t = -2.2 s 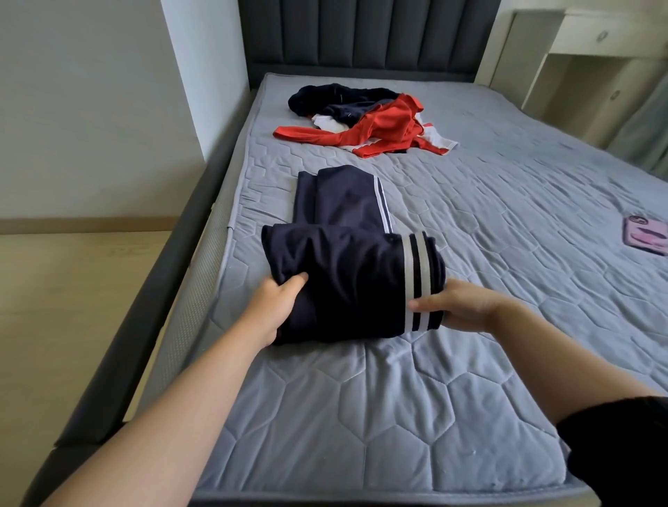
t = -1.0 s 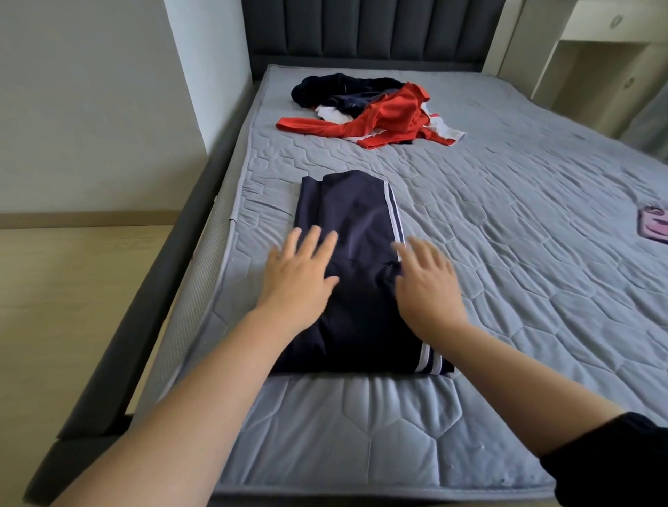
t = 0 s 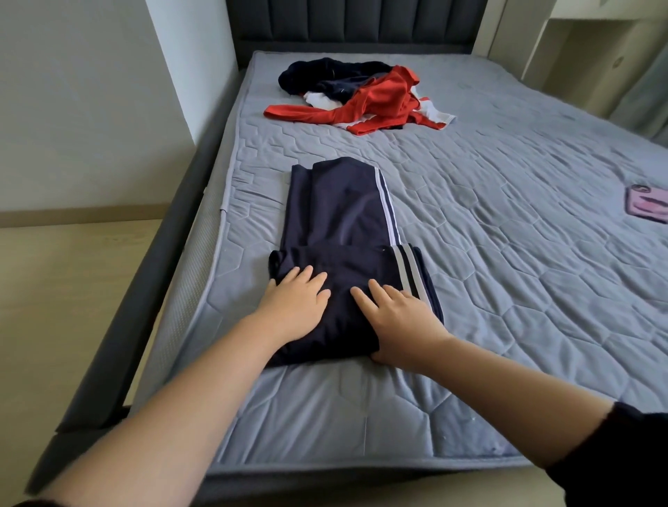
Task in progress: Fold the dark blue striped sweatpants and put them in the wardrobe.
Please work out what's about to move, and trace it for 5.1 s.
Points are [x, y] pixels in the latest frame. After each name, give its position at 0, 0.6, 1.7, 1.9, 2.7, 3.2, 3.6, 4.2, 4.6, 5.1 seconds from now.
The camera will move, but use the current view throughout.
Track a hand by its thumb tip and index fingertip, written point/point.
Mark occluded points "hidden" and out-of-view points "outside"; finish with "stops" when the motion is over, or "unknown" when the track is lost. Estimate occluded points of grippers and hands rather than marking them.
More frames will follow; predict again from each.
dark blue sweatpants with white stripes: [348, 274] [348, 268] [353, 259] [348, 268] [355, 290] [360, 280] [357, 294] [356, 283] [349, 285] [354, 287]
left hand: [325, 286]/[323, 266] [309, 315]/[342, 275] [304, 263]/[304, 251] [303, 269]/[302, 276] [317, 296]/[324, 294] [313, 263]/[313, 251] [310, 288]/[314, 296] [284, 289]/[308, 292] [288, 299]/[309, 303] [272, 333]/[292, 339]
right hand: [371, 351]/[352, 283] [386, 337]/[364, 280] [471, 203]/[408, 226] [401, 254]/[386, 258] [400, 289]/[399, 297] [411, 273]/[406, 272] [406, 287]/[403, 302] [417, 303]/[408, 301] [339, 353]/[335, 275] [340, 343]/[347, 279]

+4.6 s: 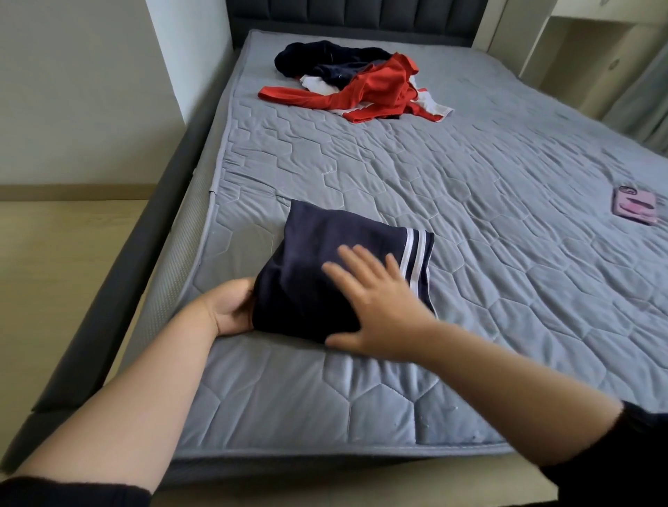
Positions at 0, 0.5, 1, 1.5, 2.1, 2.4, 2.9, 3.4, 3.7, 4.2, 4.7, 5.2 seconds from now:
dark blue sweatpants with white stripes: [339, 272] [345, 274] [354, 279] [348, 212] [296, 75] outside hidden hidden hidden hidden hidden hidden
left hand: [277, 285]/[298, 289] [260, 318]/[280, 324] [314, 259]/[301, 275] [307, 208]/[314, 213] [248, 35]/[248, 56] outside unknown
right hand: [326, 339]/[326, 262] [329, 330]/[337, 267] [398, 265]/[401, 281] [384, 200]/[379, 207] [347, 73]/[342, 90] outside unknown

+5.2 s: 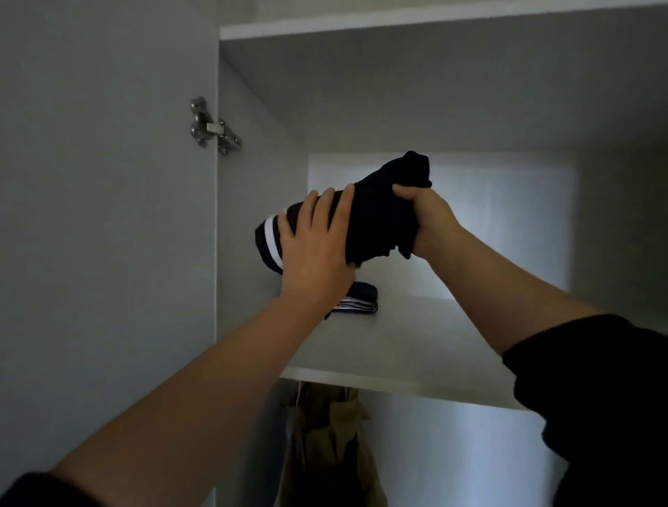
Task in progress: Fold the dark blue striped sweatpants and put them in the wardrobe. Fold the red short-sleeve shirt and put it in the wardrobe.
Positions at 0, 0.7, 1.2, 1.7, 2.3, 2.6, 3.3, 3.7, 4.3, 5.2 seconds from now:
dark blue sweatpants with white stripes: [355, 217] [307, 329] [312, 318] [309, 365] [309, 365] [309, 365] hidden hidden hidden hidden
left hand: [358, 259]/[345, 189] [287, 344]/[302, 298] [302, 316]/[299, 305] [322, 352]/[318, 311] unknown
right hand: [387, 194]/[385, 195] [340, 320]/[345, 312] [328, 335]/[338, 317] [375, 367]/[386, 331] unknown

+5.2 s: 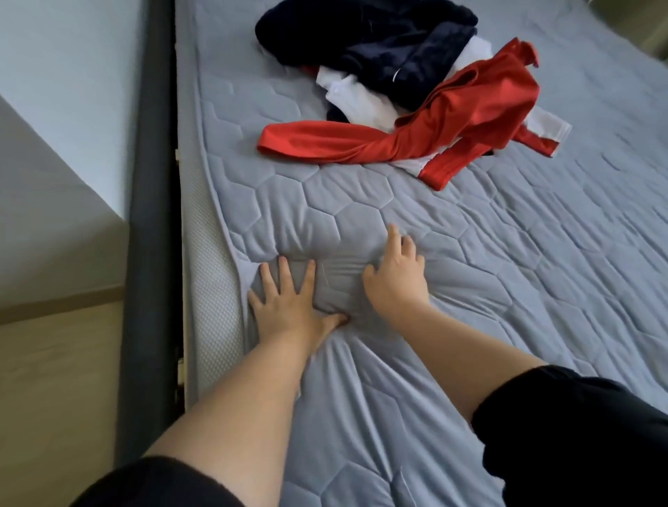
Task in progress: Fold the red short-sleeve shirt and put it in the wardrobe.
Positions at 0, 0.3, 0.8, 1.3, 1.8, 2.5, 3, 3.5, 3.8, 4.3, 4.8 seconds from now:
red short-sleeve polo shirt: [464, 113] [464, 113] [461, 122] [478, 189] [571, 334] hidden hidden hidden hidden hidden hidden
left hand: [348, 309]/[309, 253] [346, 306]/[318, 243] [342, 303]/[321, 239] [337, 327]/[317, 282] [488, 480]/[486, 394] unknown
right hand: [372, 265]/[393, 222] [380, 209]/[377, 143] [350, 206]/[352, 180] [389, 285]/[388, 277] outside unknown

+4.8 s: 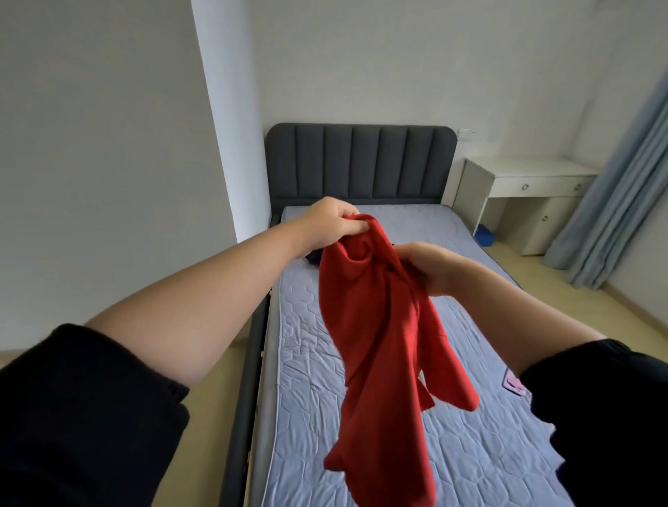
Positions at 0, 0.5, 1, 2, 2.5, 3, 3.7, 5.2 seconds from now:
red short-sleeve polo shirt: [384, 350] [343, 335] [359, 335] [338, 316] [362, 340] [342, 367] [333, 307] [333, 318]
left hand: [367, 226]/[359, 237] [349, 260]/[348, 255] [281, 277]/[289, 281] [339, 216]/[335, 225] [305, 280]/[323, 276] [344, 298]/[355, 286] [323, 217]/[334, 225] [261, 251]/[262, 233]
right hand: [375, 262]/[370, 269] [410, 269]/[401, 272] [411, 295]/[402, 299] [385, 291]/[365, 315] [361, 241]/[362, 244] [342, 251]/[347, 263] [371, 362]/[364, 352] [378, 262]/[381, 257]

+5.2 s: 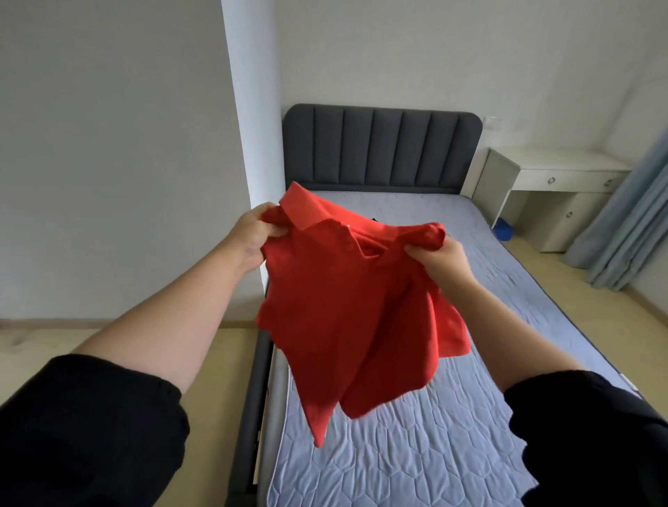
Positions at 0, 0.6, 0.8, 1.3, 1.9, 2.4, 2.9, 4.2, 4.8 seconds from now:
red short-sleeve polo shirt: [357, 308] [357, 385] [358, 415] [360, 421] [360, 431] [364, 429] [361, 435] [366, 419] [361, 429]
left hand: [286, 236]/[288, 217] [302, 324]/[316, 320] [301, 352]/[306, 349] [321, 355]/[321, 348] [345, 430]/[346, 434] [334, 436]/[326, 432] [326, 467]/[329, 470] [365, 423]/[361, 403] [363, 440]/[358, 420]
right hand: [407, 253]/[410, 248] [394, 320]/[385, 312] [392, 340]/[392, 331] [384, 353]/[384, 350] [363, 436]/[383, 424] [416, 445]/[413, 446] [403, 458]/[400, 451] [440, 401]/[439, 396] [374, 437]/[385, 440]

